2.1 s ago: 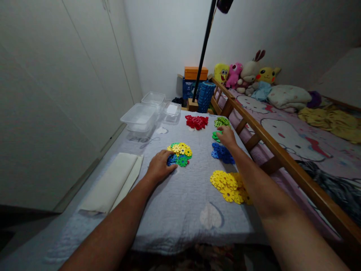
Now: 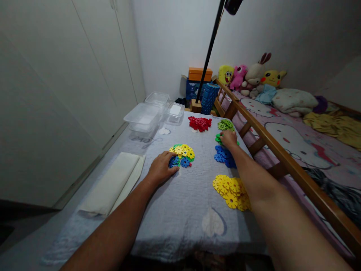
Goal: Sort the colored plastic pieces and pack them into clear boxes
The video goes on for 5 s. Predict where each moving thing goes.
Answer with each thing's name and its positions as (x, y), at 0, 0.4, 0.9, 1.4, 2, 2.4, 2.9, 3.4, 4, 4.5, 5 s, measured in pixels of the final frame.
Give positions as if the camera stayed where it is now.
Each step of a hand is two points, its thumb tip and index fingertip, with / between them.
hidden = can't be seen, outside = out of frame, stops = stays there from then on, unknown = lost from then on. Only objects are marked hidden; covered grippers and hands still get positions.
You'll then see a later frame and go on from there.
yellow flower-shaped disc: hidden (190, 154) (191, 154) (206, 158) (218, 182) hidden hidden hidden hidden hidden hidden
blue flower-shaped disc: (185, 162) (185, 162) (185, 162) (185, 162) (185, 162) (185, 162) (184, 161) (202, 157) (228, 153) hidden hidden
right hand: (221, 137)/(220, 138) (215, 138)/(213, 136) (191, 158)/(186, 151) (205, 163)/(204, 156) (217, 188)/(214, 179) (211, 185)/(208, 176) (185, 167)/(185, 158) (203, 161)/(202, 153) (225, 156)/(226, 150) (221, 155)/(220, 151) (188, 164)/(190, 165)

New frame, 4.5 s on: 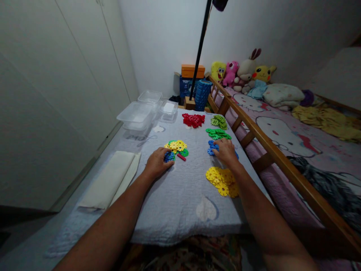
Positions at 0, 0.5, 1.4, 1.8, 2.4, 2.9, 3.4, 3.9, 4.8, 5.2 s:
red plastic stick: (182, 157) (178, 156) (197, 122) hidden hidden hidden hidden hidden hidden hidden
yellow flower-shaped disc: hidden hidden (182, 147) (182, 147) (182, 147) (182, 148) (197, 156) (241, 175) hidden hidden
right hand: (214, 149)/(212, 145) (182, 158)/(185, 160) (198, 124)/(198, 124) (199, 123)/(196, 123) (187, 144)/(185, 145) (181, 151)/(180, 145) (197, 160)/(196, 155) (237, 177)/(233, 170) (186, 157)/(185, 150) (184, 157)/(184, 152)

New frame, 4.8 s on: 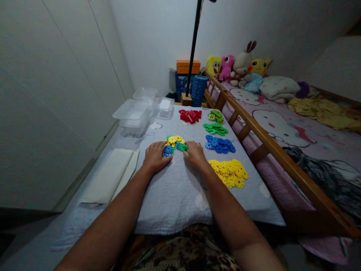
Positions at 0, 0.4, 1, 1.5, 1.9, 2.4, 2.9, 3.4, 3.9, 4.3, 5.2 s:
green flower-shaped disc: (183, 148) (184, 149) (215, 128) hidden hidden hidden hidden hidden hidden hidden hidden
yellow flower-shaped disc: hidden hidden hidden hidden (177, 139) (175, 140) (186, 139) (224, 156) (236, 167) hidden hidden
right hand: (185, 152)/(183, 145) (182, 152)/(182, 147) (214, 128)/(213, 126) (209, 127)/(208, 126) (206, 126)/(204, 126) (174, 144)/(172, 138) (186, 145)/(183, 137) (224, 161)/(222, 153) (231, 172)/(227, 164) (225, 166)/(222, 158) (172, 153)/(173, 147)

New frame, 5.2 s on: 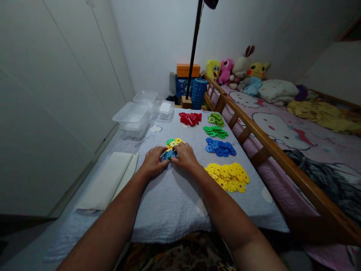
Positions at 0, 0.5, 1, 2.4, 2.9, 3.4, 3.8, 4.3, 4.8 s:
blue flower-shaped disc: (171, 154) (225, 143) hidden hidden hidden hidden hidden hidden hidden
blue flower-shaped disc: (182, 150) (182, 150) (182, 150) (182, 149) (205, 144) hidden hidden hidden hidden
yellow flower-shaped disc: hidden hidden hidden hidden (174, 144) (174, 144) (174, 144) (174, 144) (210, 150)
right hand: (172, 156)/(173, 150) (222, 144)/(221, 139) unknown

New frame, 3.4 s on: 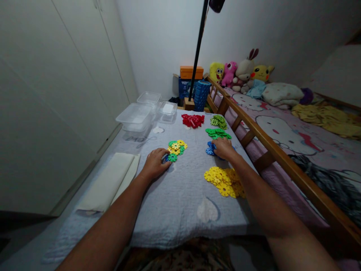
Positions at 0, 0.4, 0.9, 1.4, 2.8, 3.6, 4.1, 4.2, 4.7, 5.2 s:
yellow flower-shaped disc: (176, 146) (176, 146) (176, 146) (213, 153) hidden hidden hidden hidden hidden hidden
green flower-shaped disc: (182, 149) (182, 149) (182, 149) (182, 149) (182, 149) (178, 150) (196, 141) (203, 139) (216, 129) hidden
left hand: (170, 162)/(170, 154) (170, 161)/(170, 152) (170, 160)/(170, 153) (170, 161)/(170, 154) (170, 161)/(169, 154) (174, 163)/(170, 149) (178, 160)/(173, 143) stops
right hand: (217, 148)/(212, 145) (192, 150)/(188, 145) (177, 149)/(177, 144) (213, 158)/(210, 151) (197, 162)/(194, 156) (177, 153)/(175, 149) (195, 144)/(193, 140) (202, 141)/(201, 138) (215, 132)/(214, 129) (211, 131)/(211, 132)

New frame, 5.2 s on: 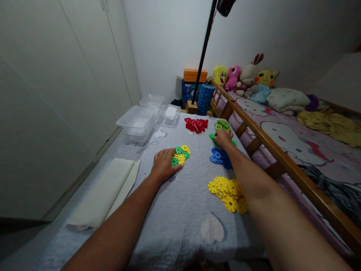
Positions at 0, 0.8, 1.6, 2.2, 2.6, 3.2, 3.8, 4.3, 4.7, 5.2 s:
yellow flower-shaped disc: (185, 148) (186, 148) (222, 170) (244, 187) hidden hidden hidden hidden hidden hidden
green flower-shaped disc: (186, 155) (186, 155) (186, 155) (186, 155) (186, 155) (186, 155) (187, 156) (211, 142) (216, 134) hidden
left hand: (181, 165)/(177, 150) (179, 167)/(174, 151) (178, 166)/(173, 156) (176, 164)/(173, 155) (176, 165)/(172, 155) (171, 168)/(171, 154) (174, 165)/(173, 155) stops
right hand: (215, 137)/(215, 137) (186, 150)/(183, 144) (224, 173)/(217, 167) (238, 193)/(232, 184) (233, 192)/(228, 182) (197, 172)/(193, 164) (187, 160)/(184, 152) (210, 146)/(209, 141) (216, 137)/(215, 134) (216, 138)/(215, 138)

